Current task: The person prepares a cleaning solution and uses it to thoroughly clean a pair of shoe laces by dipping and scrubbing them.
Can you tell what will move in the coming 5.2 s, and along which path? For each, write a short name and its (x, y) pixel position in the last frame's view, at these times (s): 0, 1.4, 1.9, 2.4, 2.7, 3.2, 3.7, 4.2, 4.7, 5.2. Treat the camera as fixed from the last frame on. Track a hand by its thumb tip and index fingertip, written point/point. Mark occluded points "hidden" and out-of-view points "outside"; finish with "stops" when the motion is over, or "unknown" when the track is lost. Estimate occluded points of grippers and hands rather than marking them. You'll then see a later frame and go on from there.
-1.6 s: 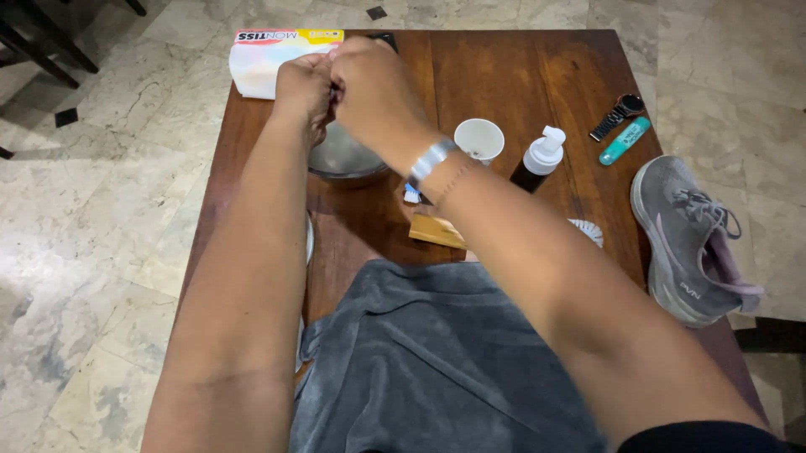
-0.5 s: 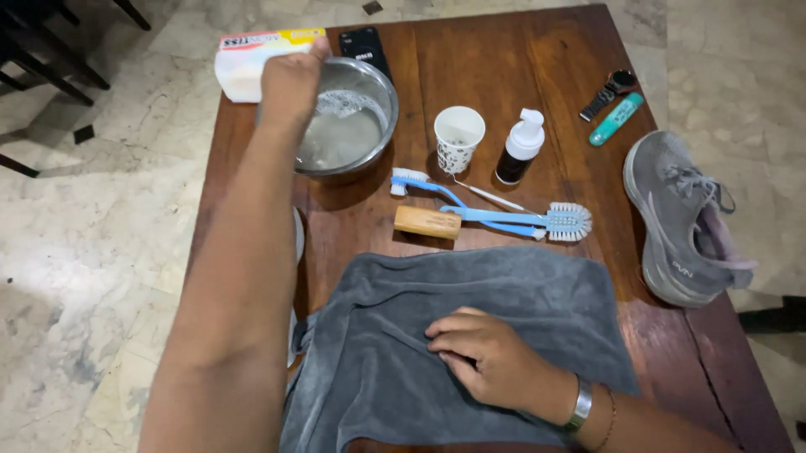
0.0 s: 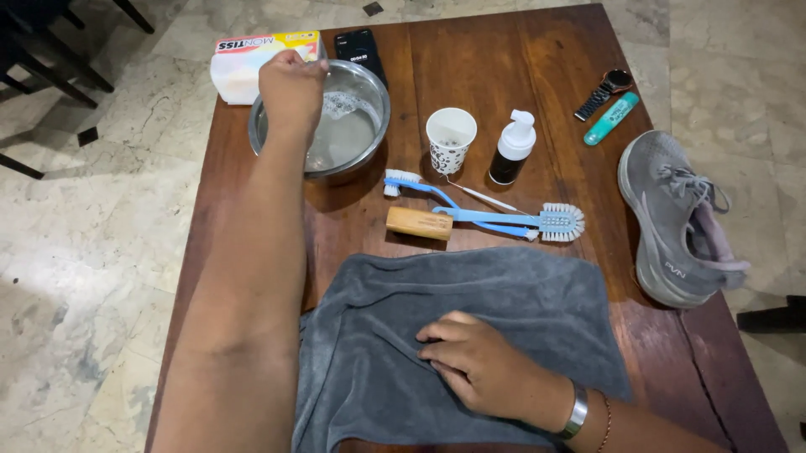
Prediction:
light grey shoelace: hidden (463, 310) (433, 347) (468, 352) (442, 340) (395, 366) (440, 360) (458, 338) (481, 324) (405, 360)
left hand: (323, 62)/(299, 80) (491, 322)/(492, 287) (331, 315)/(341, 313) (480, 400)/(458, 329) (384, 311)/(393, 326) (303, 374)/(297, 367) (339, 382)/(322, 408) (448, 361)/(445, 384) (484, 348)/(475, 315) (338, 309)/(359, 298)
right hand: (427, 359)/(417, 358) (481, 321)/(489, 295) (535, 342)/(528, 322) (516, 364)/(514, 346) (520, 352)/(521, 325) (558, 357)/(537, 312) (555, 355)/(563, 369) (473, 327)/(458, 329) (495, 299)/(486, 302) (498, 286)/(472, 261)

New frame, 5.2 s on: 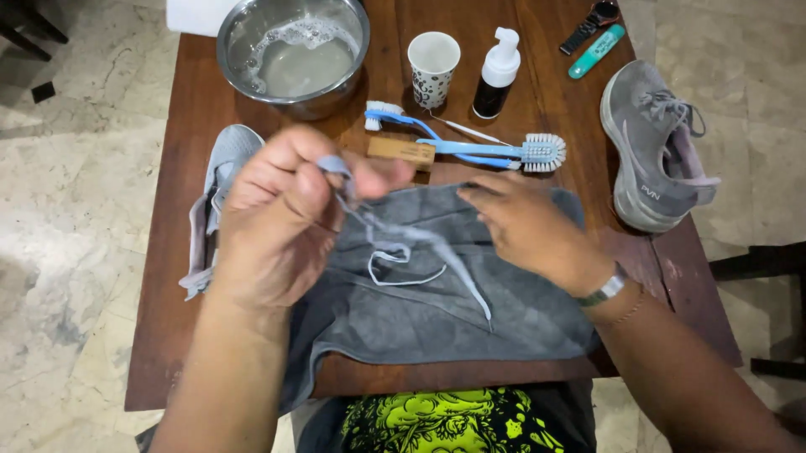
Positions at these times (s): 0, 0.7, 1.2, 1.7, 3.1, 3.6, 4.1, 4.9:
light grey shoelace: (390, 235) (402, 303) (397, 310) (351, 225) hidden (390, 244) (371, 246) (364, 199)
dark grey towel: (435, 277) (409, 274) (393, 280) (391, 305) (445, 252) (397, 257) (395, 261) (409, 274)
left hand: (321, 178)/(342, 174) (431, 186)/(429, 179) (400, 184)/(405, 195) (234, 114)/(235, 116) unknown
right hand: (483, 215)/(458, 191) (418, 199)/(407, 176) (415, 193)/(398, 203) (448, 279)/(455, 297) (528, 189)/(510, 195) (402, 202)/(361, 170) (432, 215)/(405, 206) (445, 272)/(444, 233)

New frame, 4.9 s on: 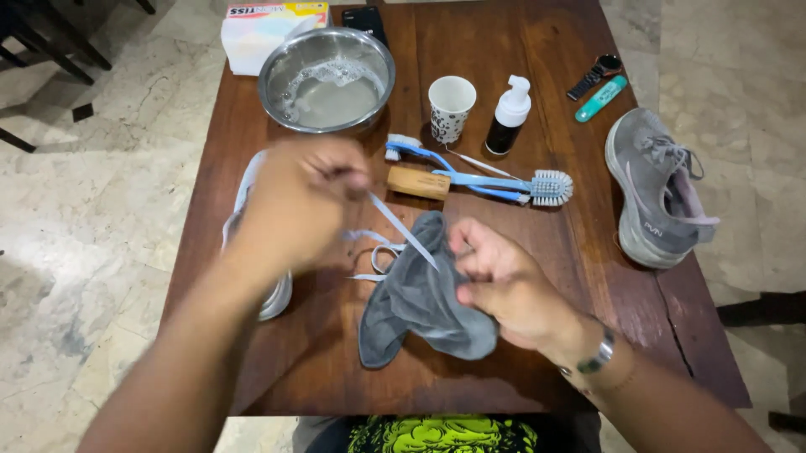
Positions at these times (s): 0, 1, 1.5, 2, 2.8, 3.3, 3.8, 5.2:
light grey shoelace: (384, 224) hidden hidden (369, 179) (386, 231) hidden hidden hidden
dark grey towel: (422, 296) (431, 301) (443, 306) (486, 275) (424, 304) (445, 316) (460, 313) (445, 324)
right hand: (457, 295)/(456, 259) (491, 339)/(485, 310) (513, 355)/(506, 327) (595, 234)/(512, 213) (428, 295)/(418, 325) (493, 360)/(506, 383) (521, 313)/(511, 306) (462, 323)/(464, 334)

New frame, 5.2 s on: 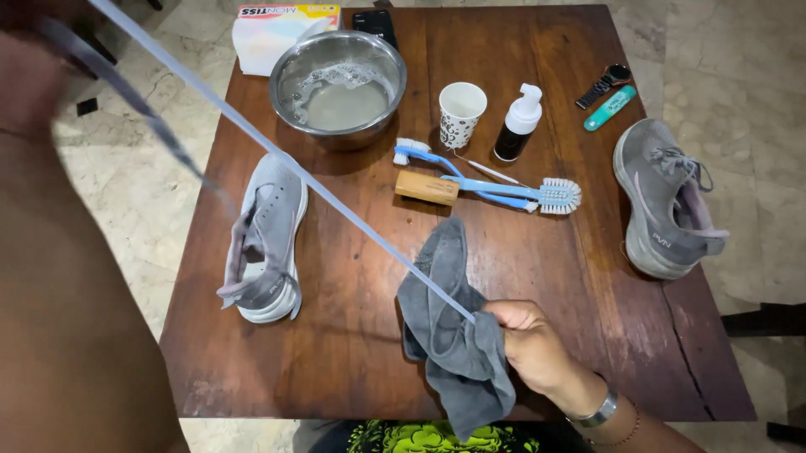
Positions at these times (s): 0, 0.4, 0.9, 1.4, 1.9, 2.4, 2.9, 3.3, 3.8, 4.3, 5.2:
light grey shoelace: hidden hidden hidden (259, 169) (404, 247) (274, 176) (148, 108) (244, 237) (195, 249) (266, 253) (413, 260)
dark grey towel: (453, 330) (452, 329) (457, 328) (478, 286) (416, 310) (445, 341) (478, 333) (480, 311) (457, 195) (451, 290) (454, 315)
right hand: (471, 329)/(472, 340) (473, 321)/(480, 331) (486, 322)/(482, 327) (528, 253)/(485, 234) (423, 297)/(419, 319) (475, 363)/(487, 394) (550, 325)/(524, 316) (505, 321)/(483, 275) (657, 164)/(657, 165) (661, 358)/(648, 351) (412, 298)/(433, 319)

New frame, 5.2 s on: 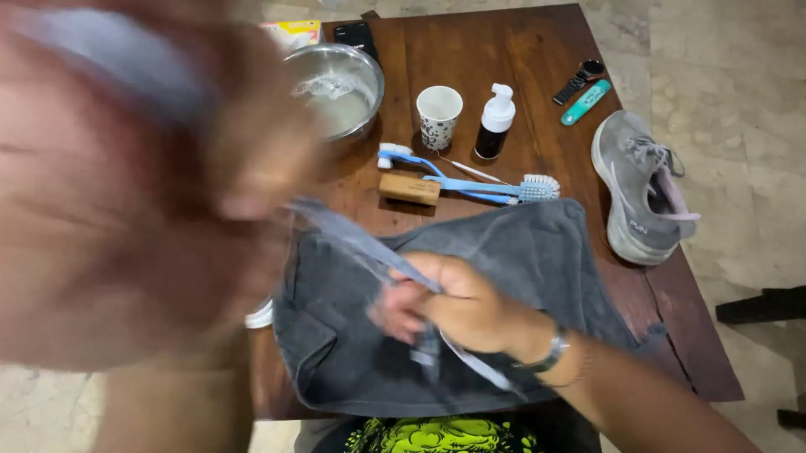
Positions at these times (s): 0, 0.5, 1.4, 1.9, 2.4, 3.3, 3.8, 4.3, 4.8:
light grey shoelace: (384, 258) (394, 268) (429, 304) (427, 311) (453, 352) (450, 327) hidden hidden hidden
dark grey towel: (453, 317) (453, 317) (453, 317) (453, 317) (453, 317) (447, 319) (443, 277) (439, 283) (439, 283)
left hand: (202, 266)/(223, 192) (295, 240)/(303, 232) (332, 366)/(334, 334) (351, 380)/(385, 335) (432, 365)/(456, 335) (330, 415)/(333, 399) (439, 352)/(428, 292) (428, 367)/(423, 320) (426, 379)/(422, 324)
right hand: (389, 295)/(412, 315) (500, 277)/(487, 284) (537, 319)/(518, 300) (480, 347)/(465, 302) (454, 361)/(446, 352) (587, 397)/(557, 394) (470, 344)/(458, 281) (464, 383)/(458, 309) (456, 390)/(445, 319)

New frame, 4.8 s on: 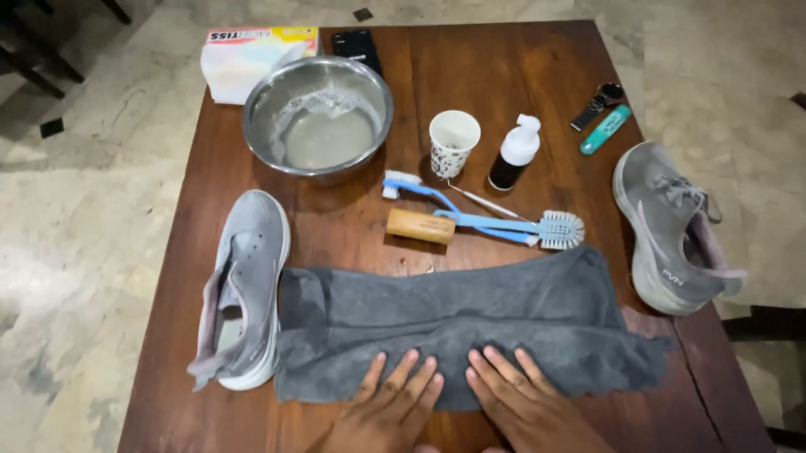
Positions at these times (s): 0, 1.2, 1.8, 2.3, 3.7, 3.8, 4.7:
dark grey towel: (460, 333) (462, 355) (473, 353) (465, 353) (447, 332) (441, 331) (434, 299)
left hand: (445, 447)/(440, 380) (421, 396)/(429, 344) (360, 392)/(362, 388) (355, 392)/(353, 345) (423, 398)/(405, 370) (408, 369)/(410, 331) (409, 260)/(424, 304)
right hand: (473, 450)/(465, 373) (526, 365)/(539, 373) (372, 360)/(408, 372) (423, 429)/(386, 365) (448, 390)/(440, 359) (470, 359)/(455, 352) (434, 318)/(433, 339)

